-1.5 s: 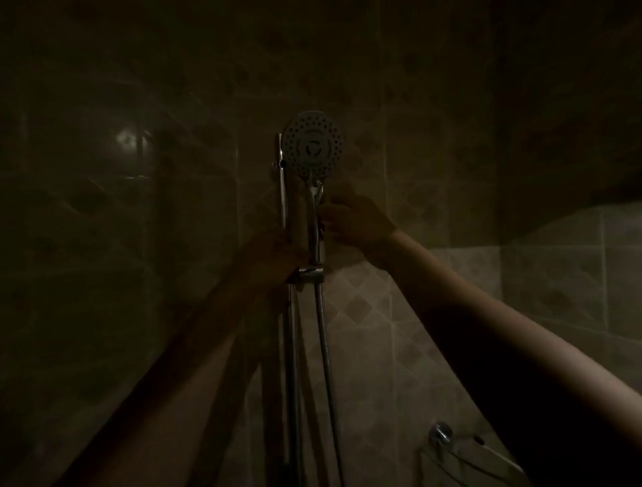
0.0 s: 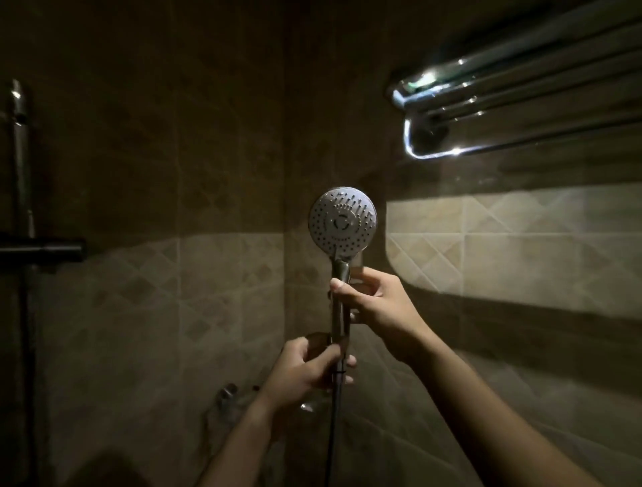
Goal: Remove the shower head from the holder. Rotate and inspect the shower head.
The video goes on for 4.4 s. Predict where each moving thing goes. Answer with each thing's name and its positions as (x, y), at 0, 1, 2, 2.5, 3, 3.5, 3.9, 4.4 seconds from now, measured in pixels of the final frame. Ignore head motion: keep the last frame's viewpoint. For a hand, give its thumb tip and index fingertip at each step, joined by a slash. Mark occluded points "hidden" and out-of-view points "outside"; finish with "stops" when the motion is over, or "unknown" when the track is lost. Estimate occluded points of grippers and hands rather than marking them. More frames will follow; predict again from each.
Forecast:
chrome handheld shower head: (342, 251) outside outside outside outside outside outside outside
flexible metal shower hose: (334, 432) outside outside outside outside outside outside outside
left hand: (340, 346)/(346, 354) outside outside outside outside outside outside outside
right hand: (333, 283)/(334, 284) outside outside outside outside outside outside outside

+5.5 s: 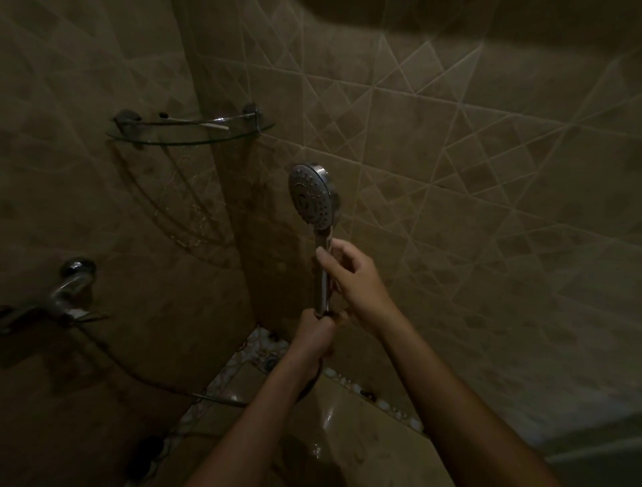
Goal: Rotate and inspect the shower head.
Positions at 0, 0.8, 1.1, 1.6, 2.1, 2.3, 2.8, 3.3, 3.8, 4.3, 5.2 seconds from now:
chrome handheld shower head: (321, 224) (337, 218) (339, 219) (335, 220) (336, 224) (340, 230) (345, 229) (346, 225) (339, 224) (325, 216) (334, 217)
left hand: (344, 313)/(340, 314) (353, 305)/(345, 307) (353, 302)/(341, 304) (355, 304)/(343, 308) (358, 309)/(347, 313) (360, 316)/(353, 321) (356, 315)/(349, 318) (360, 312)/(348, 316) (355, 311)/(347, 319) (350, 308)/(341, 310) (348, 307)/(340, 313)
right hand: (320, 254)/(312, 247) (327, 245)/(321, 246) (325, 246)/(319, 252) (320, 261)/(328, 261) (328, 261)/(333, 262) (332, 262)/(330, 265) (336, 269)/(333, 257) (335, 261)/(333, 268) (331, 262)/(334, 260) (327, 261)/(321, 238) (321, 252)/(327, 249)

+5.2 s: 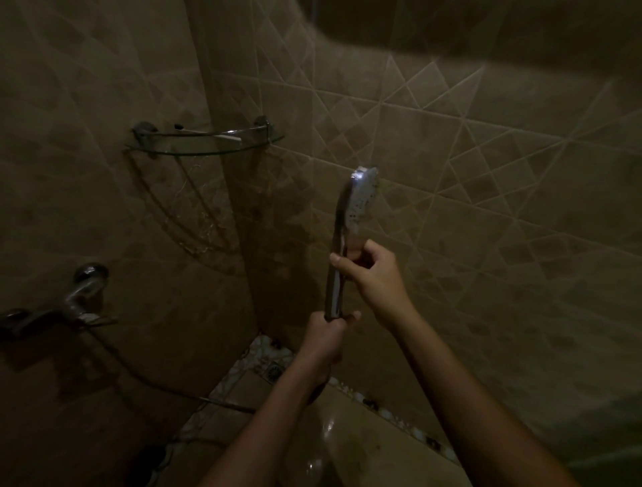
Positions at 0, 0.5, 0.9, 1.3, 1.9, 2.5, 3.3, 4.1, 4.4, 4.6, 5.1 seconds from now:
chrome handheld shower head: (345, 225) (341, 223) (342, 221) (337, 221) (345, 219) (351, 219) (318, 204) (271, 225) (290, 268) (306, 293) (320, 367)
flexible metal shower hose: (181, 394) (181, 401) (182, 398) (182, 396) (181, 396) (181, 399) (172, 390) (159, 379) (179, 380) (185, 389) (201, 422)
left hand: (358, 312)/(350, 318) (360, 309)/(349, 313) (359, 308)/(347, 313) (359, 313)/(356, 314) (355, 306)/(350, 311) (352, 306)/(338, 310) (325, 289)/(319, 298) (261, 291)/(260, 286) (276, 318)/(270, 330) (286, 330)/(278, 339) (303, 394)/(299, 409)
right hand: (333, 257)/(339, 256) (327, 255)/(339, 260) (330, 256)/(339, 258) (328, 254)/(330, 248) (328, 246)/(336, 255) (323, 255)/(333, 252) (312, 248)/(306, 219) (262, 241)/(261, 224) (285, 286)/(280, 278) (303, 308)/(299, 301) (319, 376)/(316, 375)

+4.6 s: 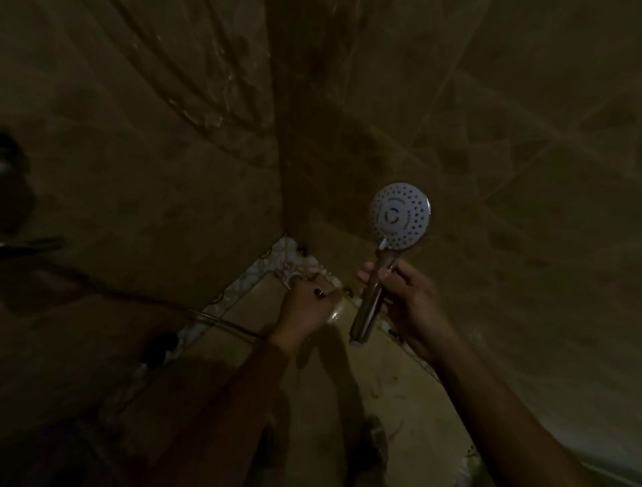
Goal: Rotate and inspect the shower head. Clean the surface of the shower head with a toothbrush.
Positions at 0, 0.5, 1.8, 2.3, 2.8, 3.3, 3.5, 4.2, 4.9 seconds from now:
chrome handheld shower head: (391, 247) (361, 311) (345, 274) (308, 172) hidden hidden hidden hidden (150, 273)
flexible metal shower hose: (191, 312) (214, 324) (167, 308) stops
white toothbrush with dark bristles: outside outside outside outside outside outside outside hidden (223, 245)
left hand: (341, 293)/(329, 311) (333, 334)/(325, 349) (326, 304)/(332, 305) (300, 255)/(306, 251) outside/(49, 39) unknown
right hand: (381, 273)/(374, 258) (359, 324)/(353, 318) (337, 288)/(332, 279) (303, 217)/(293, 199) outside outside outside unknown

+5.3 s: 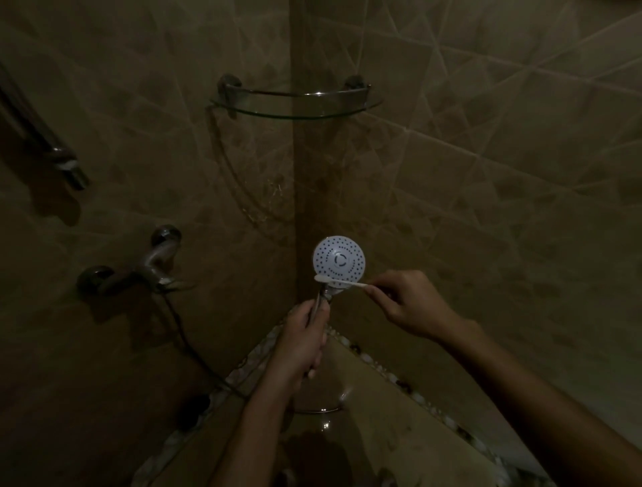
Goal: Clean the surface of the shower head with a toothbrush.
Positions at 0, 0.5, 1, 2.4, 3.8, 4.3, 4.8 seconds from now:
chrome handheld shower head: (330, 285) (385, 291) (398, 298) (388, 300) (393, 296) stops
white toothbrush with dark bristles: (351, 284) (403, 271) (413, 284) (416, 284) (412, 286) (436, 258) (419, 278)
left hand: (325, 301)/(334, 311) (381, 310)/(385, 324) (395, 318)/(400, 329) (385, 323)/(393, 331) (391, 320)/(392, 334) (394, 323)/(400, 328) (394, 321)/(401, 324)
right hand: (364, 286)/(360, 288) (418, 272)/(410, 276) (429, 283)/(423, 287) (430, 289)/(426, 294) (427, 290)/(418, 290) (447, 268)/(440, 267) (436, 283)/(429, 284)

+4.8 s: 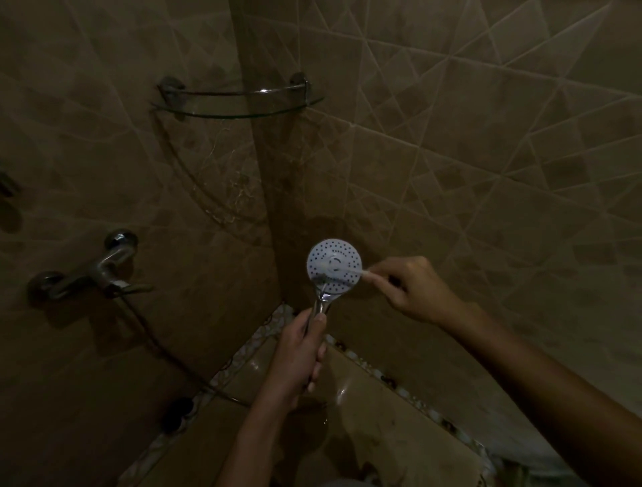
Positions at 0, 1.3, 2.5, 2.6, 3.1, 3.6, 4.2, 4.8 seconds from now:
chrome handheld shower head: (328, 290) (328, 292) (322, 284) (318, 286) (319, 290) (316, 293) (315, 298) (312, 293)
white toothbrush with dark bristles: (351, 270) (378, 251) (361, 274) (378, 250) (355, 283) (361, 275) (356, 284) (360, 284)
left hand: (323, 313)/(333, 316) (324, 317)/(330, 328) (319, 307)/(328, 317) (315, 310)/(323, 318) (316, 312)/(325, 323) (314, 316)/(321, 330) (314, 317)/(325, 326) (313, 312)/(322, 319)
right hand: (365, 275)/(361, 275) (387, 260)/(385, 266) (374, 281)/(377, 289) (387, 257)/(389, 267) (370, 290)/(370, 294) (375, 283)/(375, 290) (371, 291)/(370, 294) (375, 292)/(375, 296)

